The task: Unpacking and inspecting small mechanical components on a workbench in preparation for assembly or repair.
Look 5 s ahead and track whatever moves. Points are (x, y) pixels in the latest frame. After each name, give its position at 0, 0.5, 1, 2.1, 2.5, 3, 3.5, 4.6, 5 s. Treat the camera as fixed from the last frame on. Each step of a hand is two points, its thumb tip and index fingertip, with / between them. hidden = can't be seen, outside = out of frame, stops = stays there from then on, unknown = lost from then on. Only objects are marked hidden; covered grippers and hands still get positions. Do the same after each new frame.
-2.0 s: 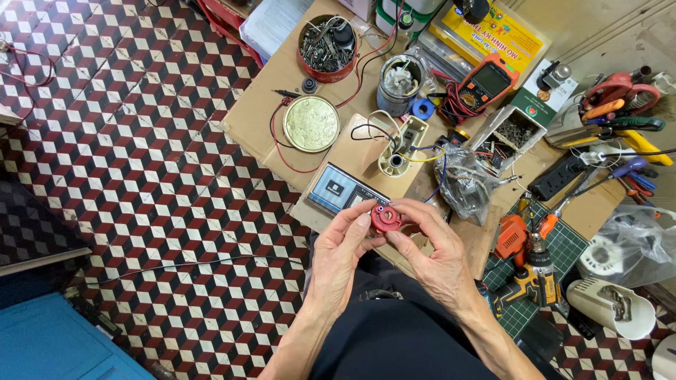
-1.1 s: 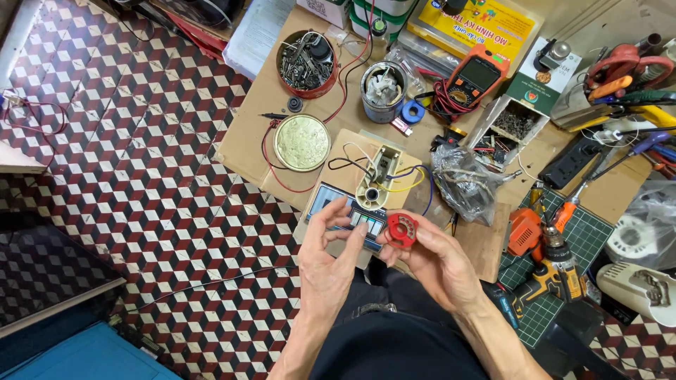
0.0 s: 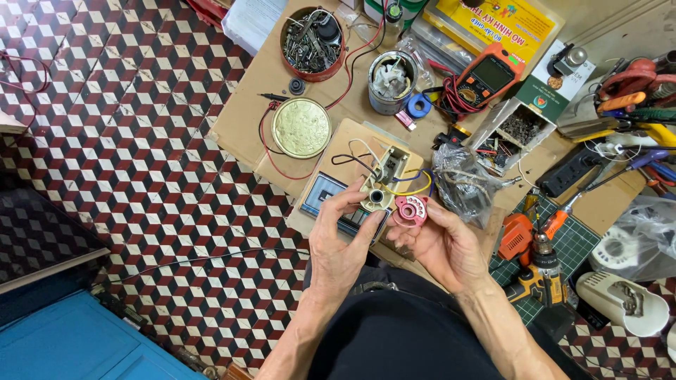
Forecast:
red round plastic switch disc: (410, 210) (403, 227) (392, 238) (393, 243) (382, 246) (384, 238) (310, 208) (319, 125) (326, 116)
cream fan base with blue button panel and wires: (359, 182) (359, 193) (359, 193) (359, 193) (359, 193) (359, 193) (359, 193) (359, 193) (379, 178)
left hand: (378, 215)/(361, 192) (361, 238)/(345, 212) (384, 263)/(382, 234) (382, 255)/(387, 246) (375, 253)/(379, 248) (378, 255)/(382, 248) (298, 209)/(301, 202) (308, 128)/(317, 126) (359, 195)/(356, 212)
right hand: (433, 205)/(402, 199) (426, 231)/(393, 223) (414, 241)/(389, 241) (413, 243)/(395, 247) (400, 252)/(387, 249) (398, 248)/(388, 243) (397, 245)/(390, 230) (370, 258)/(374, 246) (409, 269)/(384, 263)

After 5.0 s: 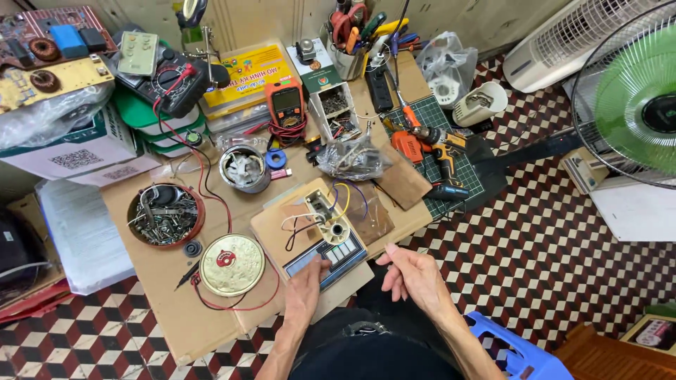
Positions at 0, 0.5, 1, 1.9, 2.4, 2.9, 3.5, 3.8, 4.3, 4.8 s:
cream fan base with blue button panel and wires: (309, 234) (313, 219) (304, 220) stops
translucent carrier bag of fan parts: (447, 69) (447, 69) (447, 69) (447, 69) (447, 69) (447, 69) (447, 69) (447, 69) (447, 69) (491, 35)
left hand: (314, 258)/(326, 267) (357, 229)/(356, 214) (370, 185)/(370, 186) (370, 167)/(334, 170) (379, 172)/(345, 162) (367, 193)/(348, 183) (370, 191)/(375, 198) (367, 197)/(363, 189) (397, 171)/(393, 160) (444, 122)/(437, 117)
right hand: (393, 247)/(380, 265) (398, 160)/(396, 156) (398, 146)/(392, 140) (381, 157)/(374, 143) (384, 156)/(375, 143) (384, 166)/(374, 153) (427, 193)/(419, 189) (483, 235)/(480, 233) (489, 214)/(485, 215) (483, 58)/(480, 53)

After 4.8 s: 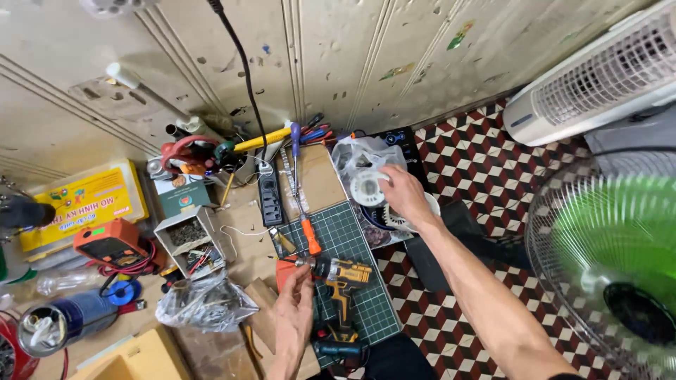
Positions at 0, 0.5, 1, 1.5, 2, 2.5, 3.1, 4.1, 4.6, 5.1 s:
translucent carrier bag of fan parts: (369, 169) (365, 166) (365, 167) (374, 173) (352, 163) (382, 160) stops
clear plastic bag of small switch components: hidden hidden hidden (360, 139) (379, 137) (331, 195) (242, 325) outside outside outside
left hand: (307, 281)/(305, 266) (366, 198)/(365, 182) (364, 194)/(367, 181) (360, 182)/(350, 163) (350, 184)/(342, 171) (298, 231)/(309, 210) outside/(231, 349) outside outside outside
right hand: (381, 181)/(382, 169) (389, 188)/(381, 187) (364, 154)/(348, 143) (378, 134)/(376, 126) (398, 131)/(393, 117) (347, 190)/(337, 180) (271, 336)/(273, 311) outside outside outside

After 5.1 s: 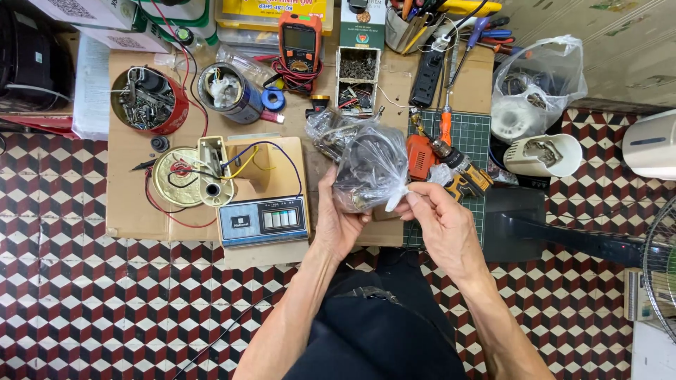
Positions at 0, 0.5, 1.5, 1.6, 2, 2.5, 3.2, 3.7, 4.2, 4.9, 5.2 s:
clear plastic bag of small switch components: (371, 167) (382, 188) (340, 188) (339, 188) (342, 186) (336, 184) (347, 187) (342, 191) (336, 193) (332, 183) (341, 190)
left hand: (327, 168)/(361, 174) (344, 190)/(372, 190) (311, 218)/(320, 218) (323, 224)/(312, 210) (332, 204)/(331, 199) (333, 204)/(333, 200) (322, 219)/(322, 211) (337, 225)/(330, 218) (320, 240)/(323, 228) (360, 186)/(356, 181) (319, 214)/(318, 197)
right hand: (411, 200)/(404, 190) (417, 201)/(409, 201) (352, 203)/(350, 207) (354, 202)/(354, 203) (378, 181)/(378, 189) (352, 188)/(344, 178) (375, 171)/(375, 173) (365, 174)/(362, 171) (351, 209)/(354, 210) (372, 192)/(359, 162) (368, 190)/(358, 157)

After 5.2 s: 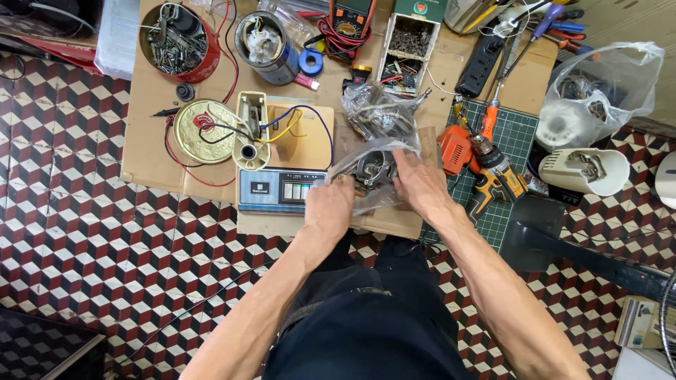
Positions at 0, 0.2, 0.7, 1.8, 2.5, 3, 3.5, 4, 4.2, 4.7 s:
brass rotary switch with metal bracket: (357, 187) (357, 187) (351, 191) (346, 194) (338, 196) (337, 196) (342, 196) (338, 197) (341, 198) (343, 201)
left hand: (343, 195)/(345, 177) (335, 214)/(322, 172) (349, 201)/(337, 177) (343, 209)/(336, 187) (342, 210)/(333, 191) (342, 209)/(332, 190) (337, 210)/(334, 189) (342, 208)/(333, 190) (343, 211)/(334, 190) (342, 215)/(334, 192)
right hand: (398, 180)/(396, 143) (382, 184)/(389, 146) (380, 193)/(382, 164) (368, 206)/(366, 193) (351, 212)/(346, 197) (350, 215)/(343, 198) (350, 221)/(339, 202) (354, 206)/(347, 185) (362, 200)/(360, 171) (377, 196)/(382, 160)

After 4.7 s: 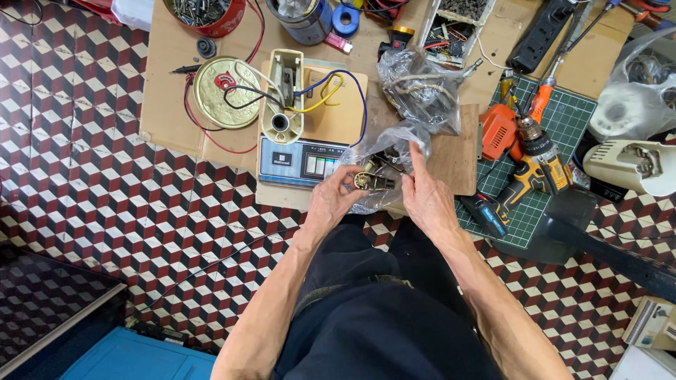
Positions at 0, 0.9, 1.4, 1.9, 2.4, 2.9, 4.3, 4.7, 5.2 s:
brass rotary switch with metal bracket: (370, 182) (366, 193) (367, 195) (365, 196) (366, 193) (370, 192) (371, 177) (354, 198) (358, 178)
left hand: (365, 195)/(359, 170) (352, 198)/(363, 178) (354, 201)/(368, 183) (349, 201)/(359, 182) (351, 200)/(356, 181) (357, 199)/(360, 178) (350, 189)/(347, 183) (331, 214)/(331, 196) (341, 182)/(335, 164)
right hand: (407, 179)/(417, 139) (412, 177)/(414, 148) (400, 178)/(397, 170) (397, 178)/(403, 179) (404, 175)/(399, 172) (411, 176)/(404, 176) (395, 185)/(393, 176) (379, 201)/(373, 181) (407, 199)/(412, 173)

